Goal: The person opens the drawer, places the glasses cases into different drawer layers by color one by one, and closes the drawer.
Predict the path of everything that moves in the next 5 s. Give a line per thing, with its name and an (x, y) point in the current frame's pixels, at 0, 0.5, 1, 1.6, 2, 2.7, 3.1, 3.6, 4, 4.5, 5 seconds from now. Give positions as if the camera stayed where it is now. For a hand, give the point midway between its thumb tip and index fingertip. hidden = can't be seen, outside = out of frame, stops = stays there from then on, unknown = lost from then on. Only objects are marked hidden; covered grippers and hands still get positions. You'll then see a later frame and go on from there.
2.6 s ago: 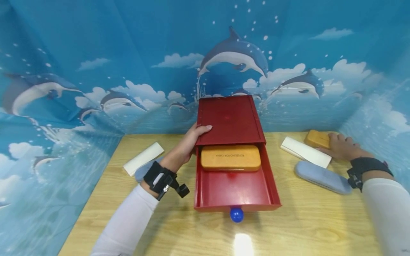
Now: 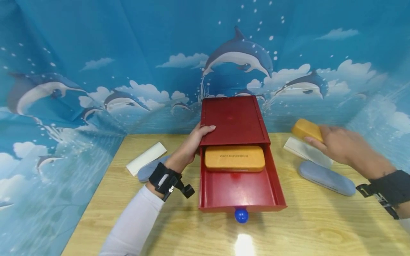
yellow glasses case: (318, 137) (309, 140) (283, 151) (248, 168) (237, 178) (240, 183) (241, 186) stops
right hand: (311, 134) (304, 142) (277, 152) (241, 169) (229, 177) (231, 186) (234, 192) (234, 193) (233, 192) (232, 185) (233, 212)

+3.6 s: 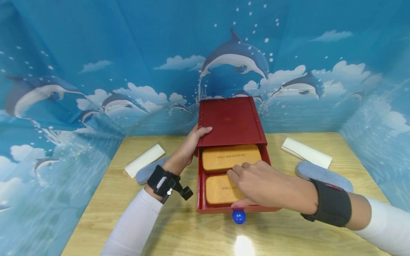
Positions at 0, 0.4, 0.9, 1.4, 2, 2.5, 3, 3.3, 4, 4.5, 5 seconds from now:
yellow glasses case: (240, 188) (239, 188) (239, 188) (240, 188) (240, 188) (240, 188) (240, 188) (240, 188) (239, 182) (237, 174) (235, 166)
red drawer with blue knob: (237, 180) (237, 180) (237, 180) (237, 180) (237, 180) (237, 180) (237, 180) (237, 179) (237, 175) (235, 170) (234, 165)
right hand: (231, 194) (231, 192) (229, 185) (230, 212) outside (231, 242) (233, 227) (233, 223) (234, 220) (231, 211) (229, 200)

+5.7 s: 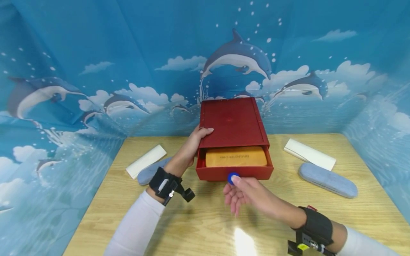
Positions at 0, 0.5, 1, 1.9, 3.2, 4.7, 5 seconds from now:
red drawer with blue knob: (234, 161) (234, 157) (233, 154) stops
right hand: (227, 188) (226, 179) (226, 171) (226, 163) (225, 163) (233, 177) (228, 175)

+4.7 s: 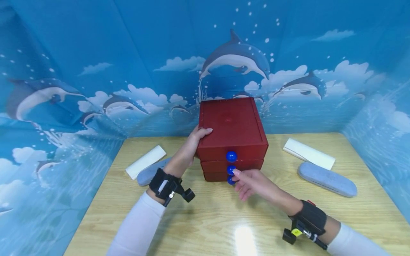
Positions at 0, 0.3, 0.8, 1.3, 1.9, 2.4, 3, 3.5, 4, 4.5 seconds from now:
red drawer with blue knob: (232, 166) (232, 166) (232, 166) (232, 166) (232, 168) (232, 170) (233, 175) (233, 176) (232, 179) (233, 181)
right hand: (232, 177) (228, 175) (225, 173) (227, 175) (227, 183) (228, 190) (228, 199) (228, 204) (228, 210) (229, 215)

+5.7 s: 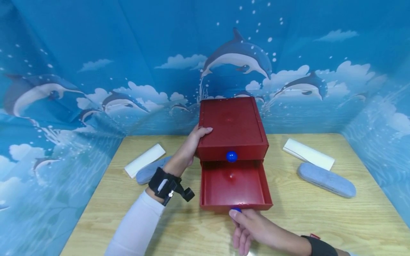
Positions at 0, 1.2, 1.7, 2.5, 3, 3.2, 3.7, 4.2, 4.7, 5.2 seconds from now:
right hand: (232, 224) (232, 233) (232, 236) (237, 249) (258, 240) (265, 226) (279, 183) (292, 168) (303, 171) (308, 175)

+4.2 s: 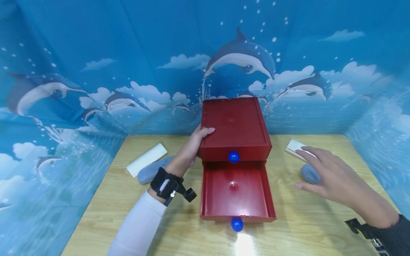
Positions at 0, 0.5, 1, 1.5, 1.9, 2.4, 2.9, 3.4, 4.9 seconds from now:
blue glasses case: (327, 180) (327, 180) (330, 183) (332, 186) (330, 188) (326, 185) (319, 180) (304, 193) (238, 196)
right hand: (295, 170) (306, 172) (311, 176) (312, 178) (311, 179) (308, 176) (299, 171) (279, 180) (224, 193)

